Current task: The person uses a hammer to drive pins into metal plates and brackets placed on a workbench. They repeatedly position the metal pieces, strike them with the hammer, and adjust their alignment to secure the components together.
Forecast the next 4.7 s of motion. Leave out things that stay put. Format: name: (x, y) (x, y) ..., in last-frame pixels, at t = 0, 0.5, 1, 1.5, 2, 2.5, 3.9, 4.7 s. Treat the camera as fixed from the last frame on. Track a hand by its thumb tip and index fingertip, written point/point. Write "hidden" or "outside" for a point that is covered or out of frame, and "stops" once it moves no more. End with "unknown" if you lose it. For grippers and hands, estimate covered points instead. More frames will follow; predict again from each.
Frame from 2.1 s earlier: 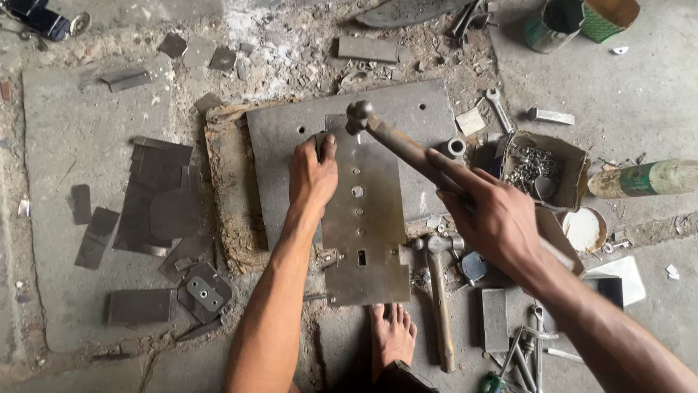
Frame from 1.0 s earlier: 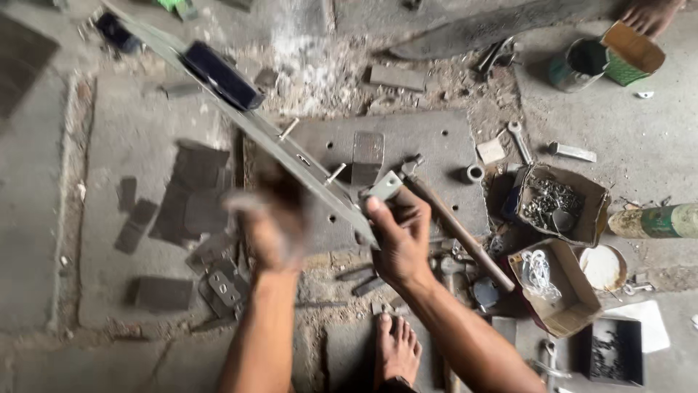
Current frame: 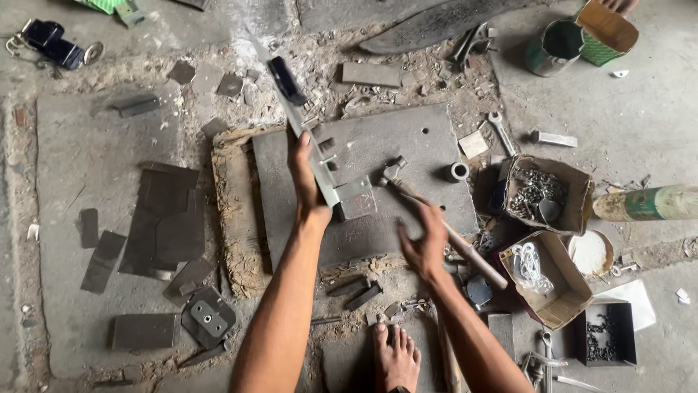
ball-peen hammer with wooden handle: (444, 227) (454, 249) (442, 227) (471, 219) (458, 221) (440, 228) (459, 232) (454, 231)
metal plate with pins, bracket and dark lock body: (303, 136) (330, 131) (332, 127) (326, 127) (330, 126) (333, 125) (332, 127) (332, 132)
left hand: (304, 136)/(294, 120) (338, 126)/(314, 98) (343, 126)/(317, 98) (339, 131)/(316, 102) (340, 127)/(313, 99) (343, 127)/(321, 101) (342, 130)/(318, 106) (340, 129)/(315, 105)
right hand: (394, 222)/(403, 195) (451, 261)/(446, 249) (444, 249)/(449, 224) (452, 237)/(463, 204) (450, 241)/(457, 216) (444, 252)/(451, 228) (455, 245)/(455, 211) (448, 237)/(447, 201)

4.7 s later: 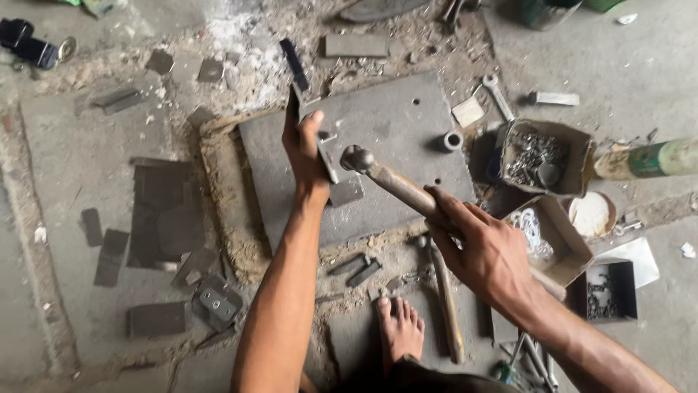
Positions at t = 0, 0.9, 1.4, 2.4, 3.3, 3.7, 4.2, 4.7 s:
ball-peen hammer with wooden handle: (436, 213) (440, 209) (429, 248) (458, 261) (406, 212) (424, 202) (410, 216) (423, 208)
metal plate with pins, bracket and dark lock body: (306, 115) (308, 110) (297, 114) (297, 168) (300, 163) stops
rectangular steel block: (346, 192) (346, 192) (346, 192) (386, 120) (380, 98) stops
left hand: (311, 112)/(287, 86) (313, 117)/(304, 97) (297, 113)/(307, 101) (314, 194)/(275, 180) (335, 218)/(319, 162) (334, 219)/(321, 165) stops
right hand: (432, 218)/(430, 181) (420, 218)/(430, 190) (425, 244)/(418, 231) (393, 167)/(403, 168) (402, 217)/(405, 187) (419, 216)/(426, 182) (414, 218)/(414, 189) (415, 218)/(424, 184)

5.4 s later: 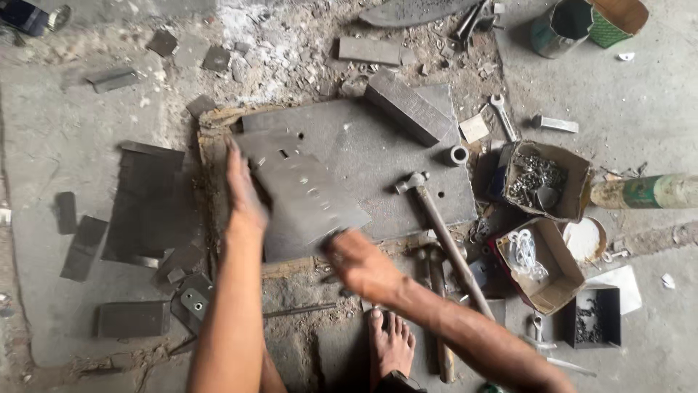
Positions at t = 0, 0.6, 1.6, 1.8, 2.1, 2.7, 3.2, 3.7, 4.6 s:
ball-peen hammer with wooden handle: (449, 247) (449, 247) (452, 235) (473, 225) (433, 227) (407, 230) (394, 240) (470, 207) (426, 209)
metal plate with pins, bracket and dark lock body: (300, 194) (271, 246) (359, 242) (357, 242) (360, 248) (357, 251) (351, 257) (353, 259) (322, 234)
rectangular steel block: (407, 108) (386, 118) (330, 173) stops
left hand: (258, 147)/(257, 148) (235, 213)/(219, 211) (323, 184)/(292, 177) (322, 184)/(289, 177) (326, 182)/(291, 171) (326, 181)/(288, 170) (326, 183)/(287, 168) (331, 184)/(294, 166) (310, 185)/(322, 158)
right hand: (340, 251)/(328, 245) (388, 136)/(408, 120) (448, 248)/(461, 232) (462, 246)/(479, 213) (442, 237)/(452, 195) (422, 234)/(437, 200) (396, 246)/(409, 213) (463, 220)/(440, 179) (438, 223)/(425, 181)

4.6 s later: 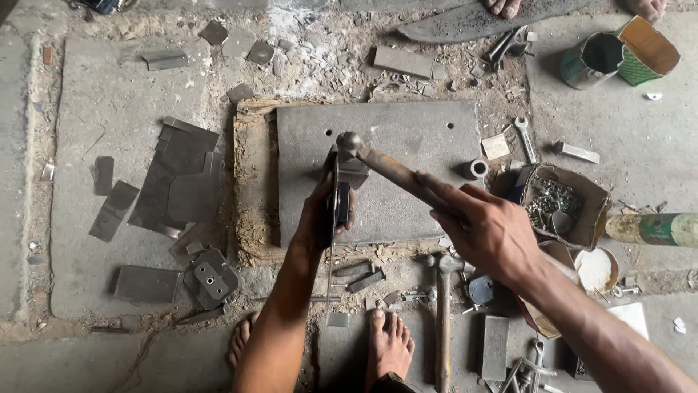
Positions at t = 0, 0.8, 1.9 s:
ball-peen hammer with wooden handle: (431, 194) (426, 200) (423, 222)
right hand: (442, 216)/(433, 176) (436, 223)/(433, 183) (432, 238)/(427, 196)

